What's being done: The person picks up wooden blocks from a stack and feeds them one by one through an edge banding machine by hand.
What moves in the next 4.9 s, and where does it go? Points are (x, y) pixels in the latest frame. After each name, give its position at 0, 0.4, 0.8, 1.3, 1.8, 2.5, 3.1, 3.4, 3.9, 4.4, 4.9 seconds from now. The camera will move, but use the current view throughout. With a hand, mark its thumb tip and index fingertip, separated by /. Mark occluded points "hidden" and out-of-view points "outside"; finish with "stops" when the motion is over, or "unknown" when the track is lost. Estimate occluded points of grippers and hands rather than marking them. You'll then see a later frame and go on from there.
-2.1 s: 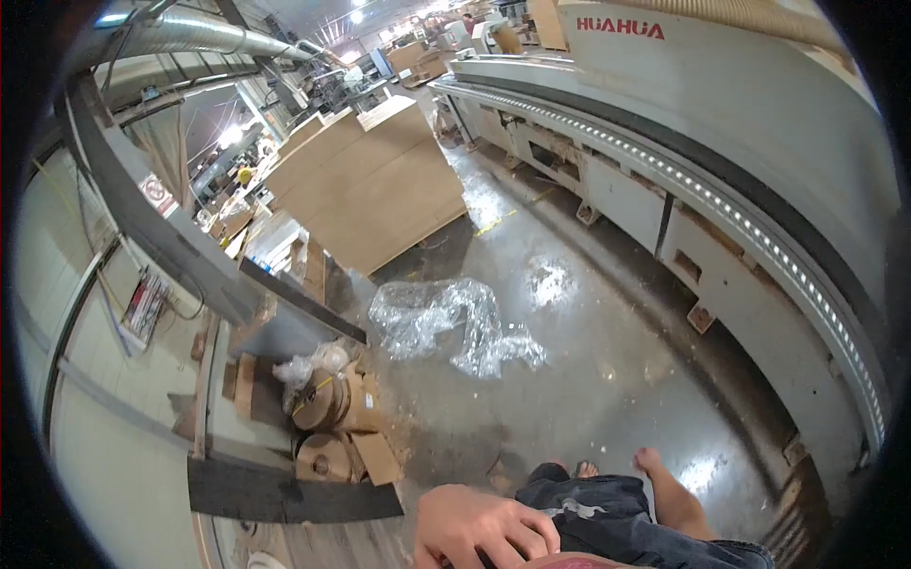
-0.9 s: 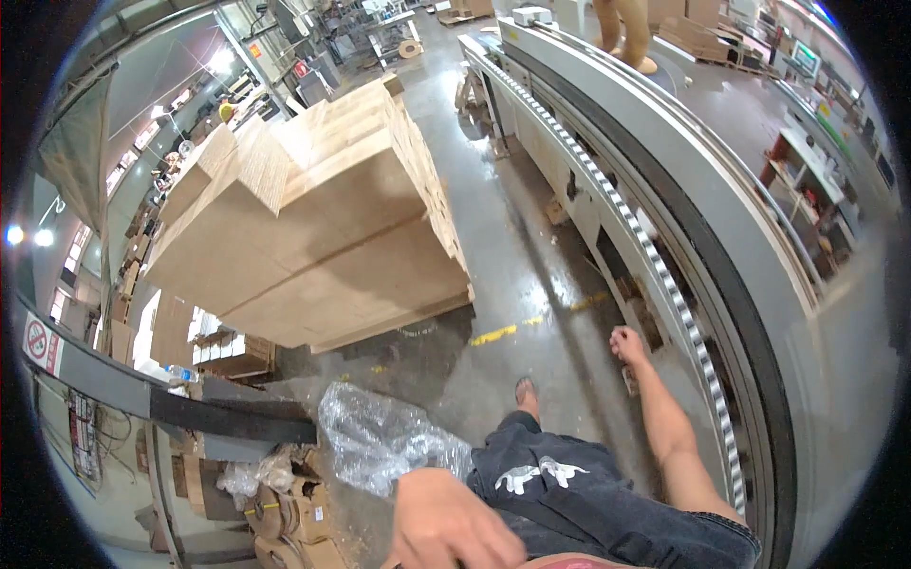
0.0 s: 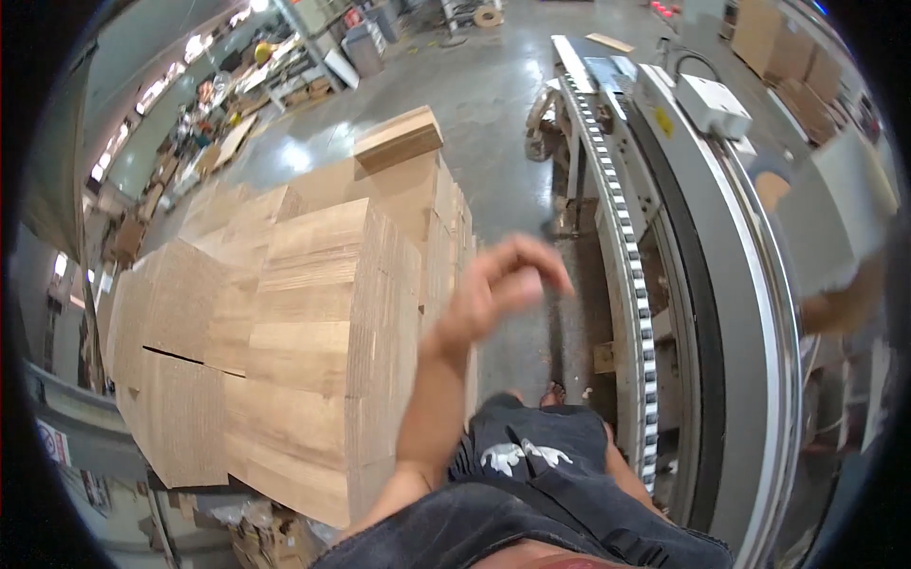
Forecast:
stack of wooden boards: (397, 139) (397, 139) (398, 185) (397, 175) (483, 83) (579, 70) (578, 55) stops
wooden board: hidden hidden hidden hidden hidden hidden (582, 54) (585, 51) (605, 98) (609, 95) (613, 107)
left hand: (530, 279)/(550, 273) (372, 99)/(373, 107) (340, 171)/(358, 181) (351, 160)/(366, 166) (447, 68)/(455, 79) (561, 49)/(559, 57) (559, 53)/(577, 45) (565, 53)/(582, 46) (584, 89)/(603, 87) stops
right hand: (588, 429)/(592, 432) (545, 211)/(547, 214) (446, 127)/(449, 152) (430, 137)/(441, 160) (515, 64)/(509, 78) (618, 69)/(614, 87) (560, 79)/(559, 83) (555, 82)/(558, 88) (578, 98)/(595, 113) (589, 95)/(600, 108) (598, 105)/(611, 127)

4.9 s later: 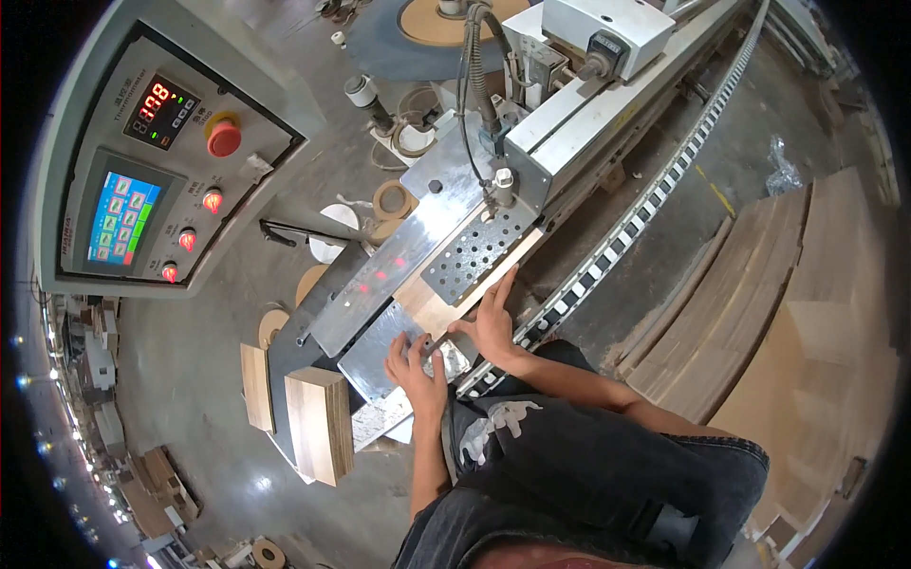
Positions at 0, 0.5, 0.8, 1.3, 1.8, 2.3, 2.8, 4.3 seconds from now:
wooden board: (453, 292) (512, 254) (540, 216) hidden hidden hidden hidden hidden
wooden board: hidden hidden hidden (306, 432) (309, 426) (365, 388) (411, 342) (414, 317)
left hand: (436, 355)/(422, 338) (430, 390)/(415, 382) (456, 387)/(442, 378) (347, 431)/(325, 427) (341, 437)/(303, 419) (386, 414)/(357, 385) (428, 366)/(406, 331) (412, 351)/(391, 325)
right hand: (452, 323)/(502, 273) (493, 277)/(537, 226) (522, 236)/(565, 203) (471, 319)/(486, 292) (458, 333)/(477, 321) (466, 334)/(478, 320) (475, 336)/(496, 314) (415, 361)/(454, 321)

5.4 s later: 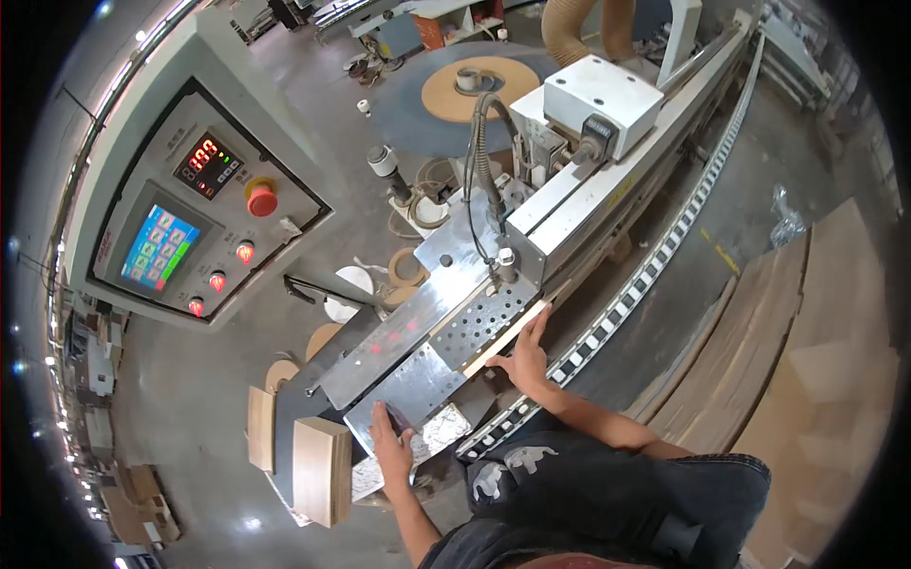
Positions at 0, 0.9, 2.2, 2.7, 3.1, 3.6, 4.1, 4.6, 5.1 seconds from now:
wooden board: hidden (313, 469) (401, 423) (412, 388) (411, 385) (415, 379) (425, 372) (501, 334) (544, 286)
left hand: (409, 434)/(380, 405) (374, 461)/(344, 444) (416, 453)/(396, 422) (429, 418)/(411, 388) (428, 413)/(409, 381) (415, 408)/(402, 384) (401, 417)/(385, 398) (399, 412)/(383, 399) (393, 410)/(379, 397)
right hand: (486, 360)/(536, 314) (507, 367)/(518, 355) (518, 362)/(531, 357) (516, 366)/(526, 362) (499, 378)/(506, 371) (416, 430)/(445, 393) (428, 406)/(478, 366) (480, 358)/(529, 314) (519, 314)/(552, 292)

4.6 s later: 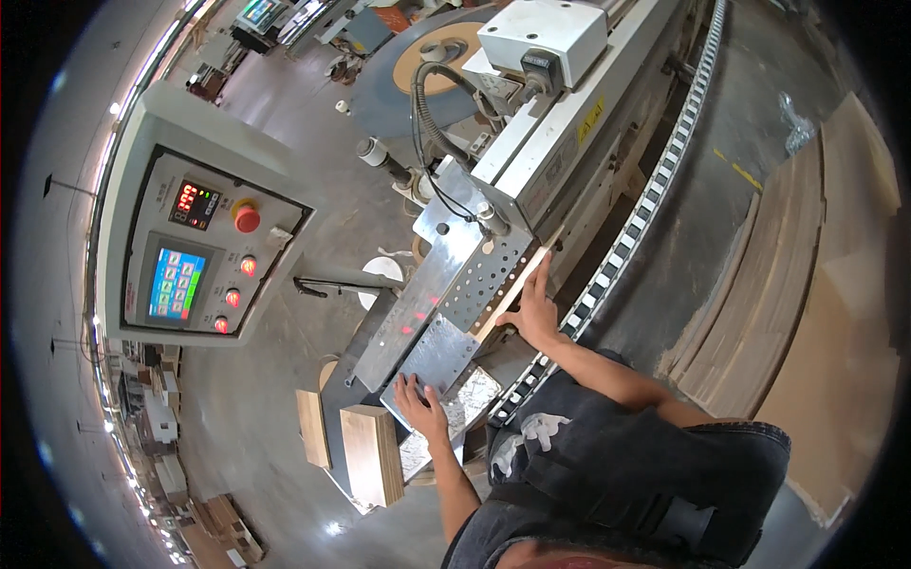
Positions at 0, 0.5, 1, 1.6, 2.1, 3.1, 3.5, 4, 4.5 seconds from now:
wooden board: (512, 292) (546, 235) hidden hidden hidden hidden hidden hidden hidden
wooden board: hidden hidden (360, 457) (361, 453) (352, 454) (426, 366) (429, 358) (448, 346) (507, 295)
left hand: (430, 386)/(414, 376) (425, 385)/(410, 375) (413, 425)/(398, 416) (398, 463)/(357, 448) (389, 467)/(349, 445) (457, 382)/(429, 353) (441, 379)/(425, 358) (444, 396)/(408, 375) (442, 392)/(407, 374)
right hand: (497, 318)/(536, 266) (526, 268)/(557, 239) (492, 368)/(495, 363) (506, 352)/(513, 340) (510, 347)/(517, 335) (480, 378)/(494, 350) (450, 398)/(473, 358) (461, 373)/(499, 324) (493, 323)/(530, 269)

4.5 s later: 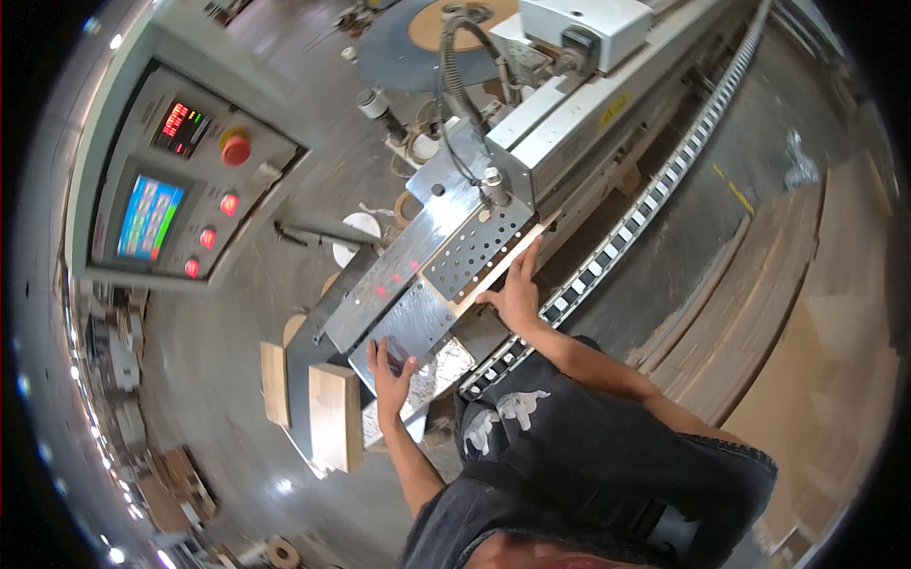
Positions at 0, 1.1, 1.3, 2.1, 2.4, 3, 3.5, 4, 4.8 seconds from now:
wooden board: hidden (333, 418) (333, 410) (330, 396) (381, 372) (409, 335) (407, 327) (415, 323) (446, 302)
left hand: (415, 360)/(380, 338) (371, 409)/(342, 397) (366, 422)/(331, 406) (355, 427)/(319, 398) (393, 405)/(362, 369) (424, 363)/(408, 335) (426, 356)/(409, 324) (411, 366)/(387, 340) (415, 382)/(377, 360)
right hand: (477, 296)/(523, 247) (481, 315)/(493, 283) (490, 310)/(504, 281) (489, 319)/(499, 305) (486, 317)/(491, 308) (502, 317)/(505, 295) (440, 365)/(463, 331) (419, 368)/(452, 330) (453, 325)/(500, 284)

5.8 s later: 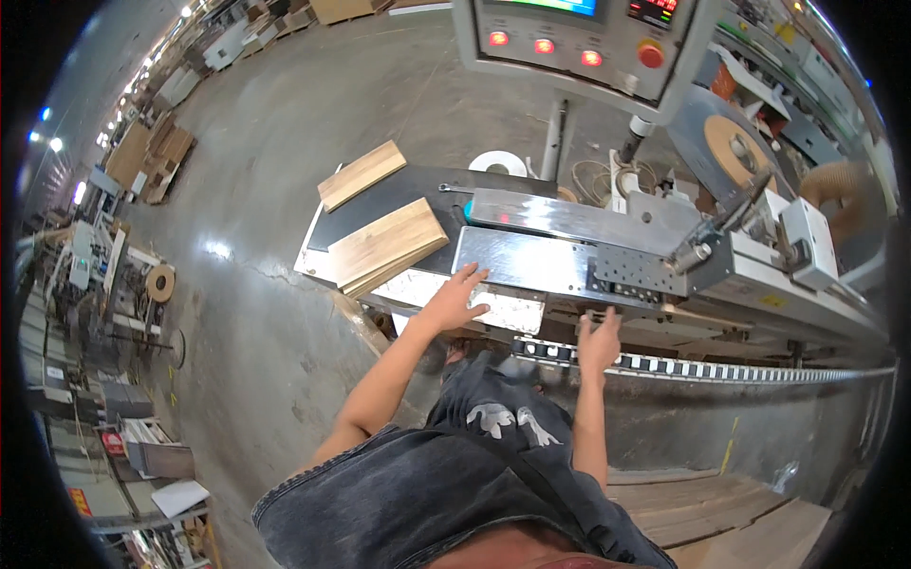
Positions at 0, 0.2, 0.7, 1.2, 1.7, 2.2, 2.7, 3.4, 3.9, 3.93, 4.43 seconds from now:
wooden board: (384, 240) (384, 240) (384, 242) (392, 243) (500, 267) (534, 259) (551, 262) (578, 273) (622, 299) (639, 305) (692, 313)
left hand: (481, 309)/(483, 271) (426, 287)/(420, 251) (386, 285)/(382, 237) (385, 290)/(385, 242) (481, 302)/(503, 261) (518, 295)/(535, 256) (513, 279)/(520, 251) (502, 267)/(495, 240) (505, 268)/(491, 240) (506, 268)/(493, 240) (519, 270)/(505, 241)
right hand: (587, 316)/(613, 309) (555, 318)/(571, 314) (568, 316)/(582, 323) (573, 316)/(586, 320) (591, 331)/(606, 319) (503, 303)/(553, 300) (500, 293)/(552, 299) (550, 298)/(604, 304) (603, 307)/(654, 308) (608, 307)/(659, 310) (635, 308)/(656, 318)

